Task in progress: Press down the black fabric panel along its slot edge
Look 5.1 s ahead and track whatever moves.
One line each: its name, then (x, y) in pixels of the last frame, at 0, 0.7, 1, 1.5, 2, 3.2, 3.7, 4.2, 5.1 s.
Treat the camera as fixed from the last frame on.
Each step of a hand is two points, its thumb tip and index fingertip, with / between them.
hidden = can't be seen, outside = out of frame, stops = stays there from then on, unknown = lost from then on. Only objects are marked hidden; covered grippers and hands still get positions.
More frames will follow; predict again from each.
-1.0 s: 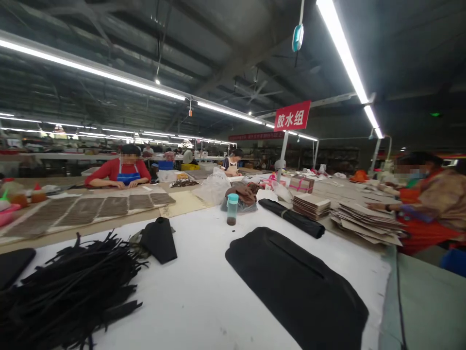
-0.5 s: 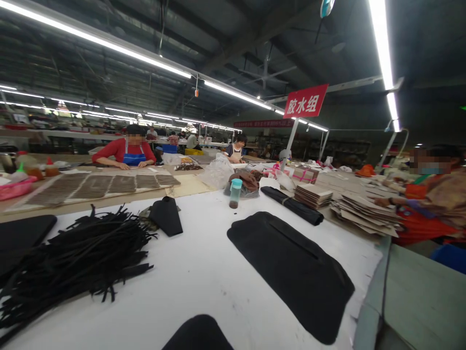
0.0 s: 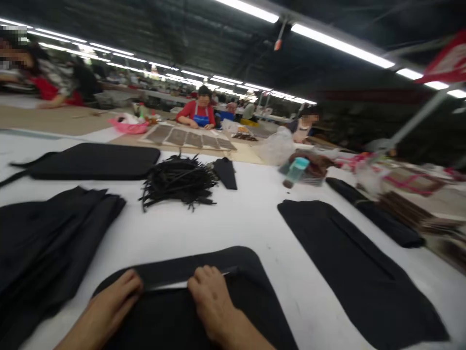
black fabric panel with slot: (186, 311) (190, 345) (186, 347) (185, 348) outside (182, 349) outside outside outside
right hand: (192, 296)/(192, 294) (193, 287)/(189, 294) (185, 286)/(179, 291) (179, 286)/(174, 290) (173, 298)/(166, 297) (177, 299)/(159, 293) (176, 301)/(160, 293) (179, 299)/(171, 292) (215, 290)/(210, 286)

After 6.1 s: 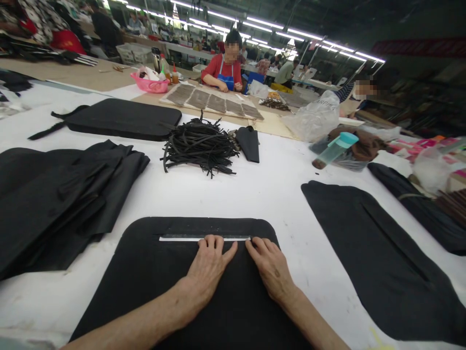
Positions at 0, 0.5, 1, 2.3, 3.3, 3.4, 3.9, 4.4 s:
black fabric panel with slot: (198, 288) (198, 288) (199, 284) (199, 288) (185, 286) (186, 285) stops
left hand: (217, 255)/(235, 242) (227, 280)/(246, 246) (229, 267)/(250, 242) (224, 278)/(240, 253) (147, 244)/(164, 240) (149, 242)/(165, 238) (151, 236)/(164, 236) (161, 235)/(164, 240)
right hand: (256, 252)/(246, 241) (265, 241)/(256, 235) (255, 228)/(256, 231) (252, 252)/(240, 240) (202, 244)/(197, 243) (190, 240)/(183, 240) (184, 240)/(179, 241) (185, 234)/(180, 239)

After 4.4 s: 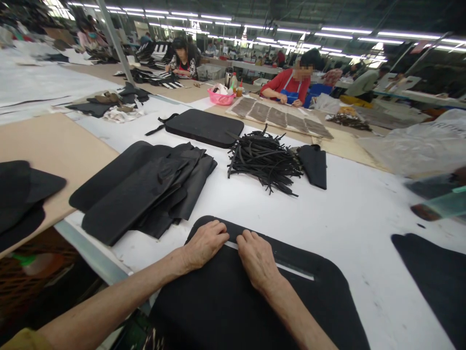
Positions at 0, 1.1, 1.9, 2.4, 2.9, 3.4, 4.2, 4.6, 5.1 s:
black fabric panel with slot: (245, 297) (245, 296) (248, 295) (250, 297) (252, 298) (251, 299) (256, 303) stops
left hand: (225, 238)/(225, 244) (225, 236)/(226, 241) (224, 234)/(225, 240) (220, 236)/(228, 236) (230, 245)/(232, 249) (231, 253)/(244, 243) (242, 261)/(253, 254) (239, 262)/(253, 250) (245, 262)/(261, 252)
right hand: (244, 246)/(240, 249) (258, 247)/(258, 254) (260, 246)/(258, 251) (260, 245)/(258, 251) (261, 244)/(259, 251) (260, 246)/(260, 250) (267, 253)/(264, 249) (293, 262)/(292, 267) (294, 261)/(294, 265)

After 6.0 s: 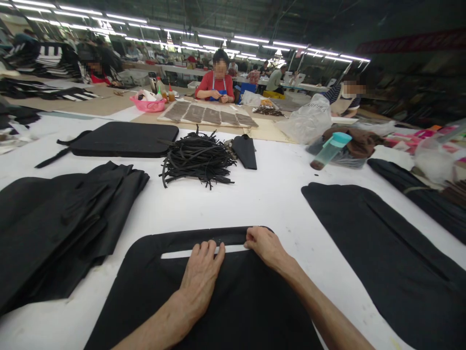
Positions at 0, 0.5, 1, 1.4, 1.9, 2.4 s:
black fabric panel with slot: (205, 297) (206, 295) (208, 294) (209, 295) (202, 301) (188, 305)
left hand: (210, 261)/(223, 245) (218, 263)/(229, 245) (224, 256)/(241, 242) (228, 253)/(248, 241) (192, 263)/(205, 250) (177, 298)/(182, 275)
right hand: (249, 245)/(251, 246) (252, 244)/(253, 243) (256, 240)/(258, 240) (255, 239)/(255, 241) (253, 243)/(254, 246) (206, 251)/(207, 257)

